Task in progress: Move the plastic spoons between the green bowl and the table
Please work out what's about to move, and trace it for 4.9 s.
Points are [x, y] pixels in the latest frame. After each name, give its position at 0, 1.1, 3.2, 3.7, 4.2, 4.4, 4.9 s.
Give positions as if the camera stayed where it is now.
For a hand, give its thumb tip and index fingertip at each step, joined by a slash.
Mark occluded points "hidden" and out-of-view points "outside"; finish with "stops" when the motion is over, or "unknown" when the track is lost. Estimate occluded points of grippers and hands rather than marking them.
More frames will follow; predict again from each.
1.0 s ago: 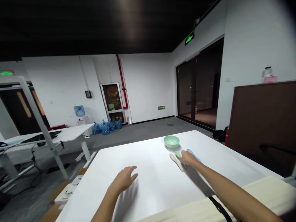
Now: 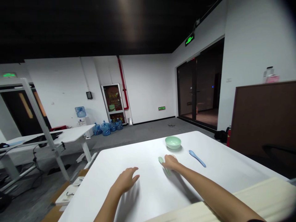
cream plastic spoon: [174, 157] [174, 157] [173, 143] [177, 145] [177, 145] [177, 145] [175, 143]

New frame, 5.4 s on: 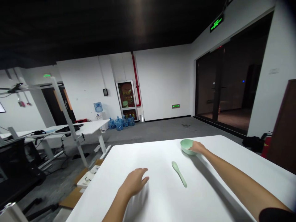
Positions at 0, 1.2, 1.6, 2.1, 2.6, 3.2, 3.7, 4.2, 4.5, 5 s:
cream plastic spoon: [191, 149] [238, 171] [239, 172] [241, 173] [250, 181] stops
blue plastic spoon: [228, 172] [228, 172] [228, 172] [228, 172] [225, 170] [206, 173] stops
right hand: [190, 148]/[193, 147] [237, 171]/[238, 171] [239, 176]/[240, 174] [232, 167]/[237, 171] [224, 172]/[225, 169] [208, 176]/[209, 172] [203, 169]/[209, 170] [195, 169]/[198, 156] [197, 171]/[199, 158] [204, 162]/[206, 158]

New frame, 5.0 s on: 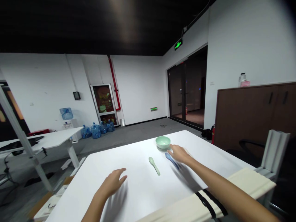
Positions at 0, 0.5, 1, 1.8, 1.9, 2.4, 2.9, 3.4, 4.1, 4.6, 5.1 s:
cream plastic spoon: [187, 152] [188, 152] [180, 144] [163, 143] [163, 144] [166, 145] [166, 145] [166, 145] [163, 142] [163, 142] [156, 151]
right hand: [169, 151]/[170, 148] [189, 154]/[191, 153] [182, 147]/[184, 146] [163, 144]/[166, 142] [163, 143]/[166, 142] [167, 147]/[169, 142] [170, 156]/[171, 150] [170, 156]/[172, 150] [164, 142]/[166, 141] [163, 142]/[165, 141] [159, 154]/[162, 158]

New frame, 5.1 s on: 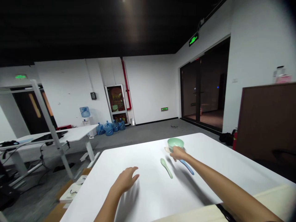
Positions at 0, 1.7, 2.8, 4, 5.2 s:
light green plastic spoon: [166, 167] [166, 166] [199, 161] [201, 163] [201, 163]
cream plastic spoon: [170, 153] [171, 164] stops
right hand: [173, 156]/[176, 160] [167, 170]/[168, 167] [201, 162]/[202, 162] [178, 165]/[179, 154] [169, 169]/[172, 166]

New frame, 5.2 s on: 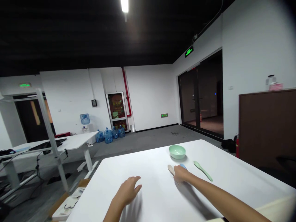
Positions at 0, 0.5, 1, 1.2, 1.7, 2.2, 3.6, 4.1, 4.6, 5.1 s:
cream plastic spoon: [174, 173] [176, 151] [178, 152] [178, 152] [182, 155] [182, 155] hidden [182, 151] [182, 170] [183, 173]
left hand: [140, 186]/[140, 179] [142, 183]/[142, 177] [142, 180]/[142, 175] [142, 180]/[141, 174] [141, 183]/[141, 177] [142, 185]/[142, 178] [142, 181]/[141, 175] [142, 183]/[141, 177] stops
right hand: [172, 178]/[175, 175] [178, 154]/[180, 154] unknown

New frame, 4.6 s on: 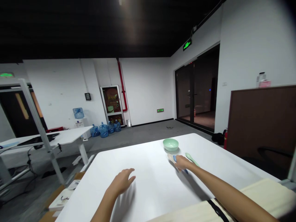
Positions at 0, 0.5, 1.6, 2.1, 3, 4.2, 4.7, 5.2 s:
cream plastic spoon: [173, 162] [175, 164] [175, 164] [175, 164] [175, 164] [174, 164] [170, 149] [170, 143]
blue plastic spoon: [178, 162] [178, 162] [174, 159] [160, 165] [159, 168] stops
right hand: [178, 167]/[179, 168] [178, 169]/[177, 167] [175, 161]/[178, 161] [164, 169]/[165, 169] [167, 156]/[169, 150] [175, 166]/[179, 163] [173, 153]/[176, 155] [169, 144]/[174, 142]

